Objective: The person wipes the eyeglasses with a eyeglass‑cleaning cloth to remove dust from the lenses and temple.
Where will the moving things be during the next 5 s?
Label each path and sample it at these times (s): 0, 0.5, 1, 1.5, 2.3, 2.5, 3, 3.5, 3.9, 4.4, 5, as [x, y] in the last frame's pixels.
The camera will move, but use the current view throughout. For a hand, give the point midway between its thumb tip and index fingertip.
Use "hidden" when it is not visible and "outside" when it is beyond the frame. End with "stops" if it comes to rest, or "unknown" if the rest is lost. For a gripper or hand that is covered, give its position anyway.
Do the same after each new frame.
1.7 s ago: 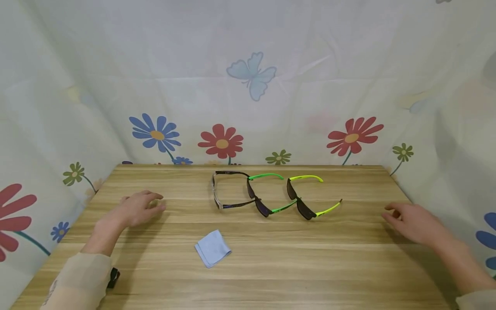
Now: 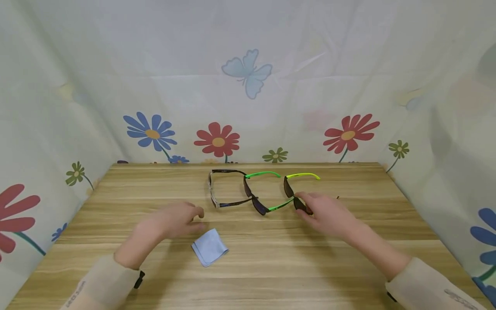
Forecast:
clear-framed sunglasses with black temples: [215, 188] [215, 188] [215, 188] [215, 188] [215, 188] [216, 189] [216, 189] [211, 196] [209, 199] [210, 191] [218, 188]
light blue cleaning cloth: [209, 247] [209, 247] [209, 247] [213, 251] [211, 251] [211, 252] [212, 247] [211, 240] [213, 237] [216, 224] [211, 198]
left hand: [209, 222] [218, 234] [223, 242] [220, 248] [213, 250] [212, 250] [214, 243] [215, 236] [215, 233] [218, 223] [215, 203]
right hand: [298, 204] [278, 212] [262, 216] [247, 211] [236, 210] [237, 211] [238, 212] [239, 208] [236, 205] [237, 195] [247, 192]

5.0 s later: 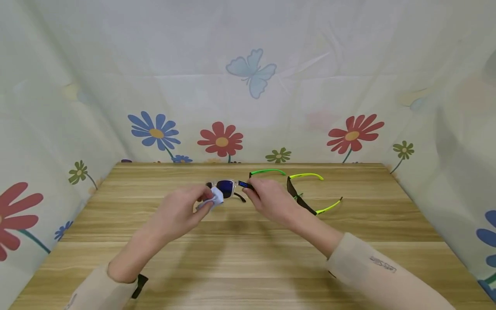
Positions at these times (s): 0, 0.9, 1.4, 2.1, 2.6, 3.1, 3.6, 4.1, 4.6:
clear-framed sunglasses with black temples: [222, 188] [232, 189] [234, 190] [237, 188] [235, 188] [236, 188] stops
light blue cleaning cloth: [215, 197] [229, 189] [236, 189] [231, 188] [240, 191] [238, 190] [235, 188] [239, 190] [245, 191]
left hand: [218, 203] [235, 197] [239, 198] [236, 197] [244, 199] [243, 198] [240, 198] [244, 199] [249, 199]
right hand: [251, 192] [257, 198] [259, 200] [265, 197] [263, 200] [264, 198] [267, 196] [267, 198] [266, 200]

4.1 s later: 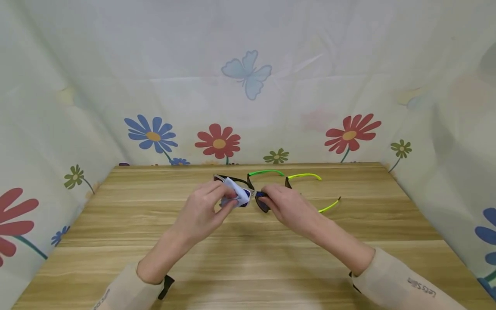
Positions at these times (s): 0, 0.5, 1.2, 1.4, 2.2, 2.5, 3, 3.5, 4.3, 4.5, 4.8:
light blue cleaning cloth: [236, 192] [243, 193] [238, 191] [236, 191] [241, 193] [243, 194] [231, 186] [223, 184] [220, 185] [223, 185] [226, 187]
left hand: [241, 200] [247, 201] [243, 200] [240, 200] [246, 202] [247, 202] [237, 193] [230, 189] [226, 191] [230, 192] [232, 193]

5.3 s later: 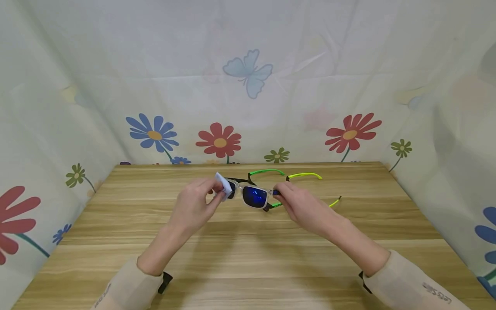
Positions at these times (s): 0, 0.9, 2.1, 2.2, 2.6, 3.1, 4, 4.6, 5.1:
clear-framed sunglasses with black temples: [244, 193] [244, 193] [245, 198] [245, 201] [245, 204] [247, 207] [250, 210] stops
light blue cleaning cloth: [223, 184] [227, 186] [223, 183] [224, 183] [234, 190] [238, 202] [244, 211] [246, 210] [250, 212]
left hand: [228, 192] [232, 193] [228, 190] [229, 190] [238, 197] [244, 204] [248, 212] stops

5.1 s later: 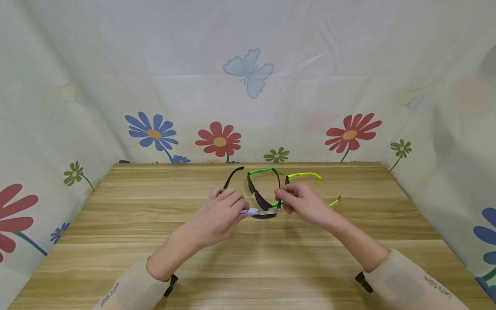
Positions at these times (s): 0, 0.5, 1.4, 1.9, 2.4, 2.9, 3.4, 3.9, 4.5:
clear-framed sunglasses with black temples: [251, 210] [251, 210] [244, 207] [239, 208] [234, 212] [234, 211] [234, 212] [234, 211] [238, 209]
right hand: [280, 195] [281, 197] [272, 201] [267, 205] [262, 208] [263, 208] [263, 208] [263, 206] [267, 204]

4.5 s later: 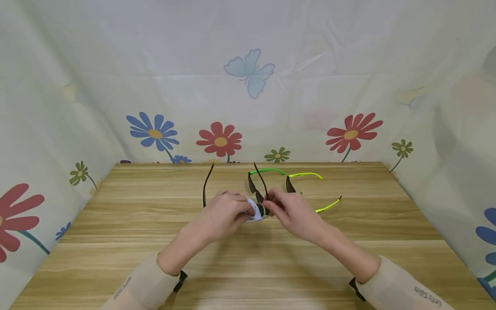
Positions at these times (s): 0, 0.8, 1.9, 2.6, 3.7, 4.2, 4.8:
light blue cleaning cloth: [254, 210] [256, 212] [257, 210] [253, 205] [244, 213] [240, 217] [239, 216]
left hand: [256, 214] [259, 215] [260, 213] [254, 207] [242, 213] [238, 214] [234, 213]

